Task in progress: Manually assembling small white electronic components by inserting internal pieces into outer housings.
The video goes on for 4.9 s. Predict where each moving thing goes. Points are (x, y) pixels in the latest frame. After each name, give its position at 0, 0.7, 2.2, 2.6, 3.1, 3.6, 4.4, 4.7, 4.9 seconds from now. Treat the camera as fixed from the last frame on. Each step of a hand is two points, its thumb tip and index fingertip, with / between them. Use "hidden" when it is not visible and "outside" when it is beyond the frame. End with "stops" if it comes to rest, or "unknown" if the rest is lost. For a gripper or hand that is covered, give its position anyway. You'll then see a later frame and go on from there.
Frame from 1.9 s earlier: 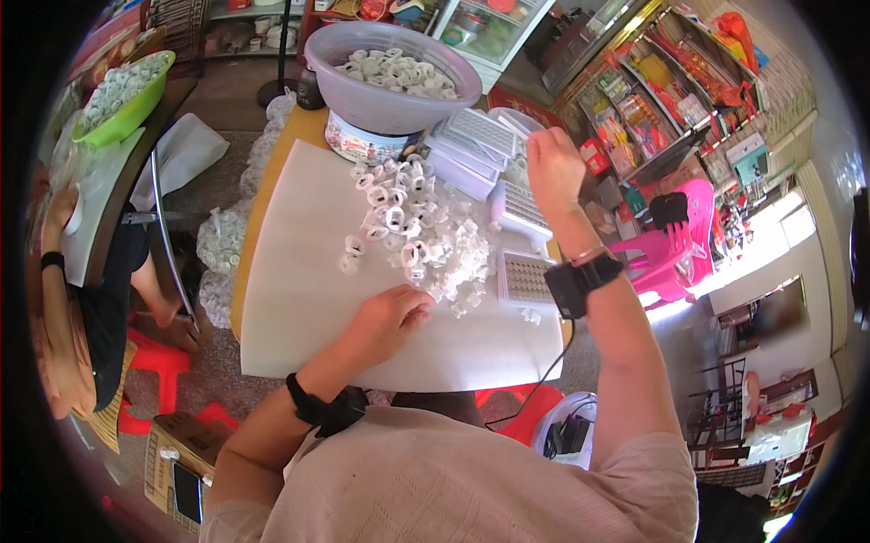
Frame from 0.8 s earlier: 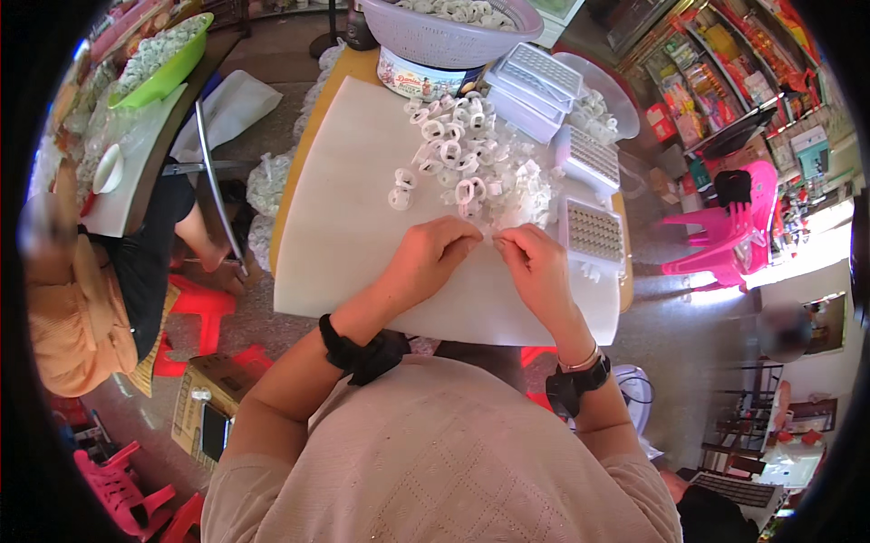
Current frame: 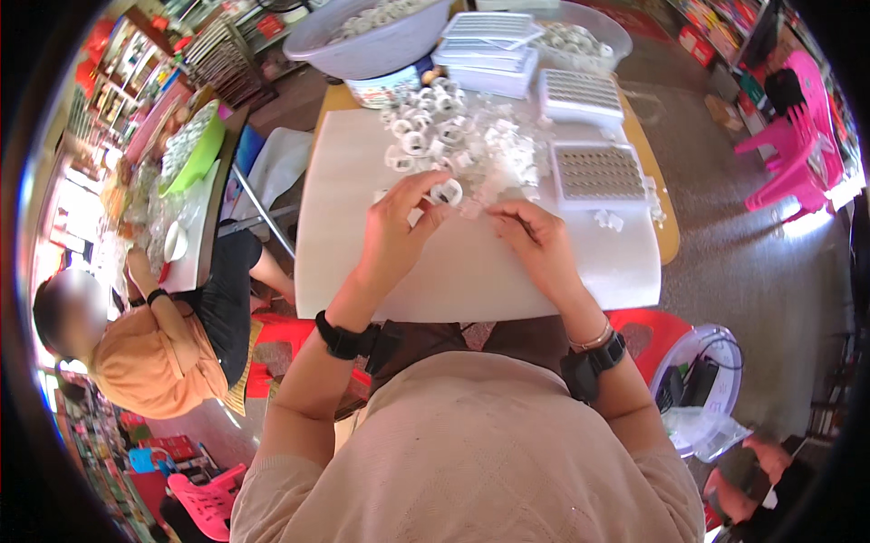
white round plastic housing: (446, 193) (503, 207) (502, 212) (504, 220) (513, 225) (509, 222) (506, 218) (506, 221) (511, 226)
left hand: (444, 210)/(446, 175) (488, 210)/(500, 194) (487, 211)/(511, 199) (491, 219)/(515, 206) (502, 222)/(525, 214) (492, 220)/(514, 209) (492, 217)/(516, 207) (496, 222)/(519, 210) (503, 229)/(523, 214)
right hand: (500, 223)/(495, 213) (511, 206)/(513, 199) (523, 214)/(519, 206) (521, 226)/(522, 219) (516, 228)/(522, 220) (612, 190)/(613, 185) (521, 222)/(520, 214) (523, 229)/(523, 220) (525, 233)/(527, 222)

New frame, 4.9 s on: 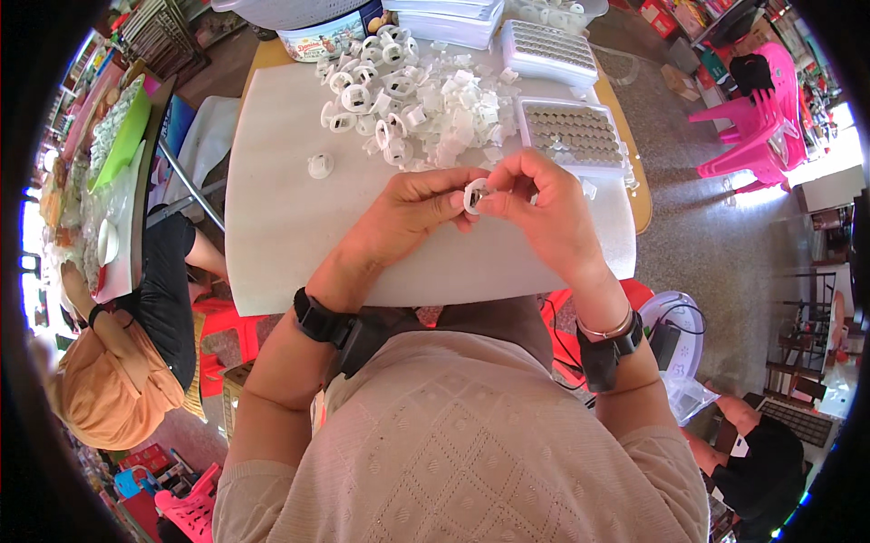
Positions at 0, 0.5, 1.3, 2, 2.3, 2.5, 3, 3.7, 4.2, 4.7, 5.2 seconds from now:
white round plastic housing: (476, 195) (478, 206) (475, 189) (475, 182) (472, 179) (472, 187) (463, 163) (442, 140) (453, 146) (466, 164) (470, 169)
small translucent plastic cover: hidden hidden hidden hidden hidden hidden hidden (486, 170) (469, 209) (484, 165) (473, 170)
left hand: (464, 198)/(486, 179) (472, 205)/(490, 187) (456, 182)/(479, 173) (456, 179)/(479, 172) (456, 172)/(476, 164) (446, 175)/(474, 177) (443, 166)/(468, 150) (424, 148)/(444, 137) (431, 153)/(454, 140) (446, 167)/(467, 151) (453, 177)/(475, 157)
right hand: (489, 202)/(492, 190) (492, 210)/(490, 193) (487, 198)/(484, 172) (487, 192)/(490, 162) (478, 200)/(478, 178) (487, 188)/(490, 169) (489, 170)/(489, 170) (495, 192)/(499, 192) (494, 212)/(483, 200) (503, 182)/(501, 172) (490, 180)/(495, 168)

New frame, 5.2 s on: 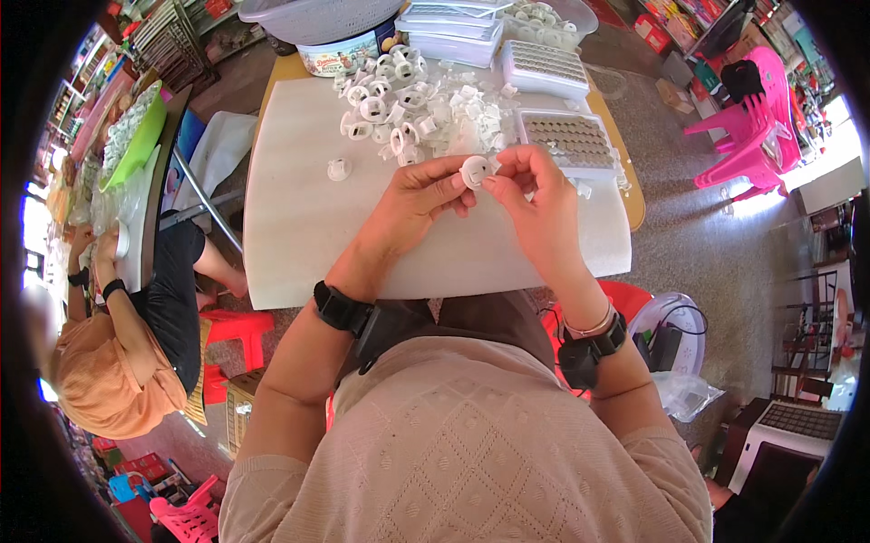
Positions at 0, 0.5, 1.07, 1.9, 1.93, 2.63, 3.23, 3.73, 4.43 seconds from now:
white round plastic housing: (476, 171) (474, 176) (473, 184) (466, 186) (467, 187) (472, 187) (471, 180) (476, 180) (480, 167)
small translucent plastic cover: (478, 171) (474, 175) (473, 183) (466, 185) (467, 185) (472, 186) (471, 179) (476, 179) (480, 167)
left hand: (461, 177)/(480, 161) (465, 182)/(472, 168) (466, 192)/(468, 180) (455, 198)/(451, 184) (457, 197)/(454, 185) (467, 198)/(467, 183) (468, 188)/(468, 176) (472, 192)/(470, 175) (464, 153)/(470, 150)
right hand: (494, 180)/(498, 169) (485, 186)/(487, 171) (485, 192)/(490, 180) (475, 195)/(471, 183) (476, 195)/(471, 183) (483, 191)/(479, 177) (483, 185)/(481, 174) (483, 186)/(483, 176) (508, 176)/(492, 174)

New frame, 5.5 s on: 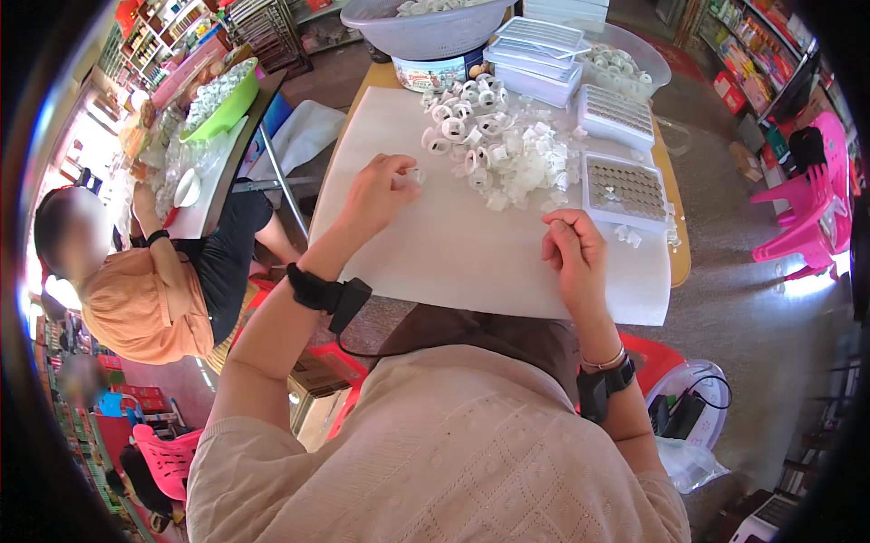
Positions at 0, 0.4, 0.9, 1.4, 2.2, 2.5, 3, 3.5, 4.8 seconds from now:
white round plastic housing: (412, 176) (466, 197) (519, 209) (504, 188) (508, 197) (513, 204) (521, 212) (512, 202) (516, 204)
left hand: (414, 182)/(410, 163) (449, 186)/(471, 191) (496, 204)/(519, 202) (486, 182)/(508, 176) (495, 186)/(520, 196) (499, 189)/(522, 201) (510, 194)/(534, 210) (499, 186)/(519, 205) (506, 187)/(527, 201)
right hand: (557, 224)/(546, 223) (539, 214)/(530, 206) (535, 211)/(533, 208) (613, 207)/(613, 202) (619, 194)/(620, 191) (538, 210)/(542, 208) (530, 216)/(541, 213) (623, 195)/(625, 196) (530, 211)/(536, 204)

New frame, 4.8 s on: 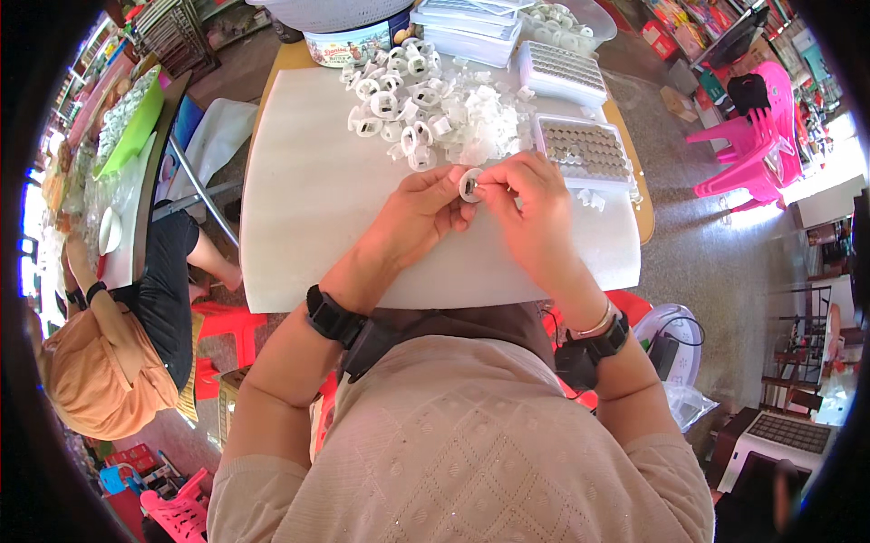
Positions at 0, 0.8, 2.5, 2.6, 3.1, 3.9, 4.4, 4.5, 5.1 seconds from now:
small translucent plastic cover: hidden hidden hidden hidden hidden (498, 205) (503, 202) (512, 195) (487, 186)
left hand: (455, 165)/(481, 178) (468, 173)/(487, 192) (457, 165)/(483, 181) (457, 166)/(483, 182) (455, 182)/(475, 169) (445, 172)/(464, 163) (447, 178)/(470, 166) (449, 177)/(471, 166) (460, 187)/(484, 176)
right hand: (487, 189)/(494, 181) (489, 196)/(493, 182) (491, 189)/(492, 178) (493, 187)/(493, 178) (523, 185)/(521, 182) (511, 220)/(508, 210) (520, 208)/(519, 203) (528, 204)/(531, 199) (506, 194)/(509, 183)

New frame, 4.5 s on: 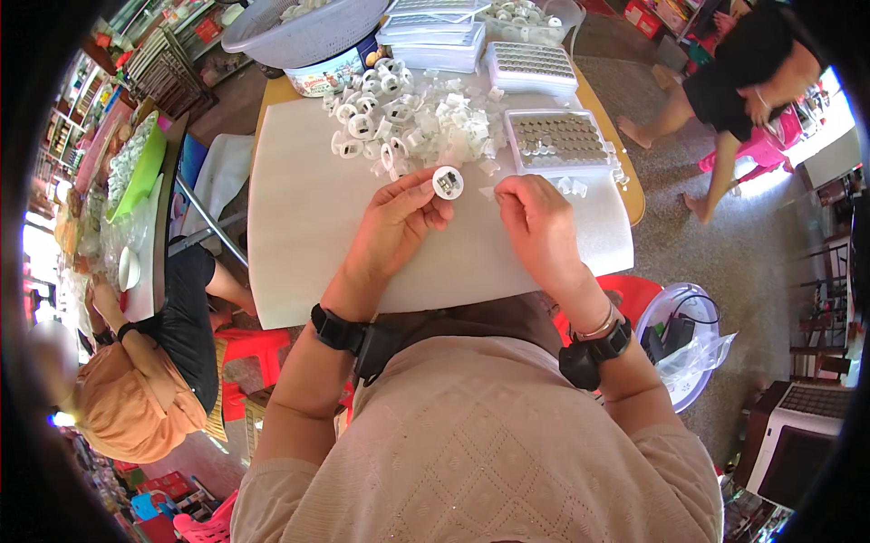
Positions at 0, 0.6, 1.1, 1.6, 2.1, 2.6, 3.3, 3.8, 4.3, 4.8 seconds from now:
white round plastic housing: (447, 182) (454, 189) (458, 191) (458, 197) (507, 94) hidden hidden hidden hidden hidden
white round plastic housing: hidden hidden hidden hidden hidden hidden (439, 184) (470, 185) (477, 202) (481, 182)
small translucent plastic cover: (488, 193) (458, 188) (459, 190) (458, 194) hidden hidden hidden hidden hidden hidden
left hand: (426, 185)/(447, 171) (436, 192)/(460, 179) (445, 197)/(454, 179) (451, 203)/(453, 187) (447, 197)/(458, 190) (459, 200)/(470, 193) (428, 187)/(432, 174) (442, 198)/(454, 178) (455, 191)/(480, 188) (461, 176)/(482, 170)
right hand: (505, 199)/(506, 194) (478, 193)/(478, 181) (474, 196)/(478, 177) (473, 200)/(472, 196) (521, 93)/(521, 89) (438, 136)/(434, 123) (466, 183)/(462, 168) (490, 187)/(483, 180) (496, 195)/(488, 184) (580, 152)/(579, 149)

